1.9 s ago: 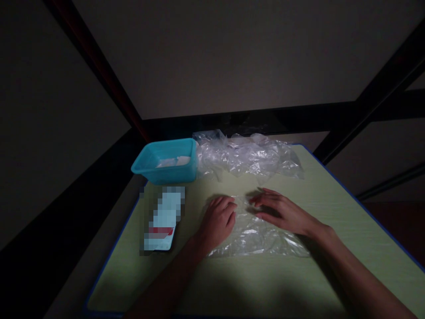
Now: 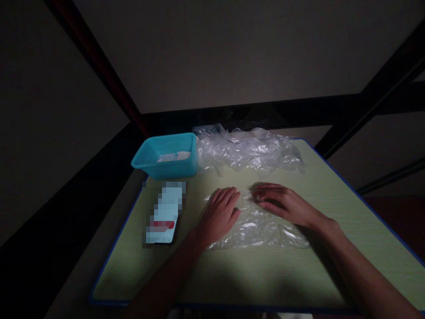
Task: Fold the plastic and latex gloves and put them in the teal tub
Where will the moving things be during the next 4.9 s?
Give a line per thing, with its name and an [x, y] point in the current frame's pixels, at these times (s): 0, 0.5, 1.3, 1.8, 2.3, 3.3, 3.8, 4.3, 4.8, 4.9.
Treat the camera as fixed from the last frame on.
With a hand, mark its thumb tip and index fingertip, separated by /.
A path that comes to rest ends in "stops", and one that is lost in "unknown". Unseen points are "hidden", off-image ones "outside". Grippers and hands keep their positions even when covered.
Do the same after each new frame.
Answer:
clear plastic glove: [253, 222] [249, 224] [245, 236] [247, 236] [247, 238] [250, 240] [248, 238] [246, 236] [247, 229] [248, 223]
left hand: [238, 210]/[242, 196] [230, 225]/[235, 204] [234, 255]/[233, 227] [231, 271]/[234, 234] [221, 257]/[230, 225] [221, 250]/[233, 237] [221, 247]/[233, 239] [222, 253]/[229, 247] [223, 231]/[230, 231] [225, 223]/[227, 230]
right hand: [258, 205]/[254, 203] [264, 230]/[255, 224] [274, 232]/[263, 217] [268, 237]/[255, 213] [267, 305]/[243, 272] [287, 313]/[262, 274] [282, 268]/[258, 252] [279, 259]/[258, 244] [279, 246]/[261, 237] [278, 235]/[261, 232]

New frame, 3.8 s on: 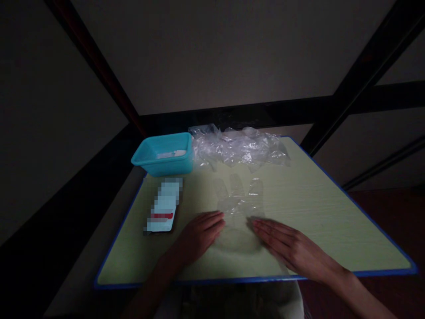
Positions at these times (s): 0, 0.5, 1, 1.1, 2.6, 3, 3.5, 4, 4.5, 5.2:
clear plastic glove: [240, 222] [239, 220] [239, 213] [240, 208] [240, 198] stops
left hand: [217, 231]/[227, 224] [217, 235]/[224, 231] [218, 217]/[224, 217] [220, 210]/[222, 217] [223, 196]/[220, 198] [218, 210]/[214, 195] [217, 211]/[212, 191] [214, 212]/[215, 194] [243, 239]/[242, 209] [233, 243]/[232, 212]
right hand: [269, 243]/[248, 230] [267, 237]/[249, 227] [266, 224]/[251, 220] [265, 215]/[251, 215] [262, 198]/[263, 185] [267, 207]/[269, 189] [267, 209]/[268, 190] [267, 209]/[265, 192] [244, 242]/[240, 211] [251, 250]/[249, 214]

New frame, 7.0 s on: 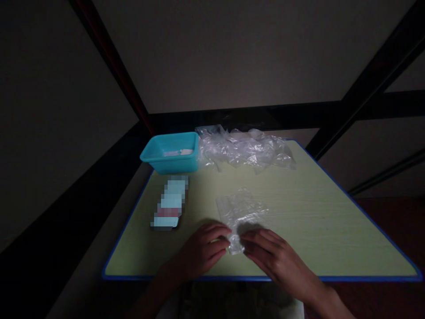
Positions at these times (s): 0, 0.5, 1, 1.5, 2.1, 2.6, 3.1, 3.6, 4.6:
clear plastic glove: [242, 219] [243, 218] [242, 216] [239, 218] [238, 216] [237, 208] [236, 206] [236, 205] [251, 218]
left hand: [226, 249]/[232, 249] [226, 247]/[230, 251] [230, 241]/[230, 248] [223, 240]/[230, 240] [220, 231]/[229, 232] [218, 213]/[219, 221] [215, 211]/[214, 201] [218, 212]/[214, 198] [226, 202]/[220, 182]
right hand: [247, 252]/[240, 249] [234, 248]/[233, 255] [234, 253]/[233, 249] [260, 233]/[247, 225] [259, 229]/[248, 225] [250, 204]/[259, 215] [246, 200]/[254, 206] [245, 198]/[253, 204] [265, 203]/[262, 171]

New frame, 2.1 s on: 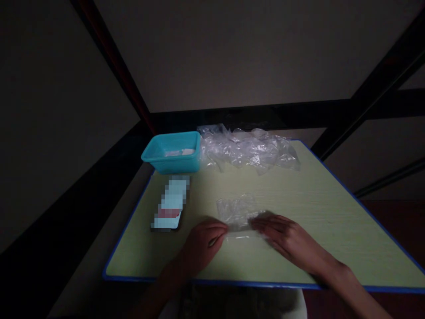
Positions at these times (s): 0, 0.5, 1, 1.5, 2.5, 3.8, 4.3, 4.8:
clear plastic glove: [240, 219] [238, 211] [238, 208] [237, 207] [253, 222] [245, 220] [243, 218] [240, 217]
left hand: [221, 234]/[230, 235] [219, 216]/[219, 224] [216, 213]/[215, 202] [219, 213]/[215, 200] [227, 205]/[222, 184] [245, 237]/[235, 202] [222, 232]/[231, 225] [230, 256]/[233, 235]
right hand: [261, 233]/[249, 229] [252, 207]/[261, 218] [248, 202]/[256, 209] [247, 201]/[255, 207] [268, 207]/[265, 173] [268, 246]/[255, 214] [262, 246]/[258, 245] [256, 237]/[253, 242]

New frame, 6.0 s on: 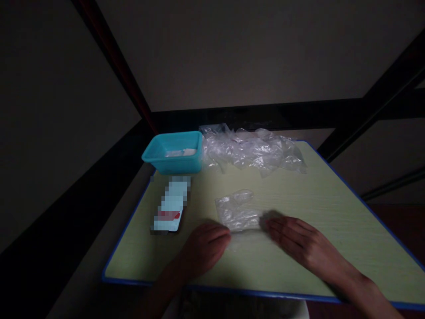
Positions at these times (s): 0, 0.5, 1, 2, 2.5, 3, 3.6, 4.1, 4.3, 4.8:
clear plastic glove: [241, 220] [239, 219] [237, 213] [237, 208] [238, 207] stops
left hand: [225, 241]/[232, 241] [222, 241]/[231, 241] [221, 220]/[220, 231] [219, 215]/[212, 198] [215, 211]/[210, 193] [237, 229]/[234, 202] [241, 232]/[234, 204] [235, 230]/[234, 203] [241, 231]/[234, 204] [242, 233]/[232, 203]
right hand: [277, 238]/[264, 231] [265, 235]/[253, 230] [255, 214]/[261, 227] [249, 206]/[253, 209] [245, 201]/[253, 204] [246, 200]/[252, 204] [255, 191]/[253, 197] [223, 225]/[225, 199] [232, 223]/[235, 198] [245, 220]/[246, 195]

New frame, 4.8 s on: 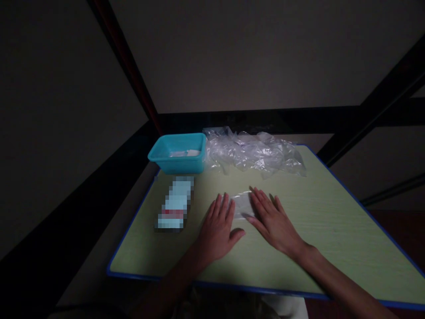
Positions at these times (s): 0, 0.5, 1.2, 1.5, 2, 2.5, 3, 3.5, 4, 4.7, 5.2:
left hand: [243, 232]/[234, 203] [233, 220]/[227, 194] [236, 242]/[246, 227] [239, 224]/[241, 229] [236, 232]/[246, 229] [228, 228]/[233, 230] [228, 227]/[229, 232] [227, 227]/[229, 232] [227, 227]/[228, 232] [228, 227]/[230, 233] [235, 232]/[234, 228]
right hand: [247, 219]/[248, 195] [260, 225]/[254, 214] [256, 226]/[253, 223] [250, 237]/[251, 240] [254, 233]/[255, 238] [255, 233]/[258, 240] [253, 236]/[251, 239] [260, 237]/[256, 240] [260, 240]/[255, 242] [252, 237]/[253, 242] [257, 232]/[255, 238]

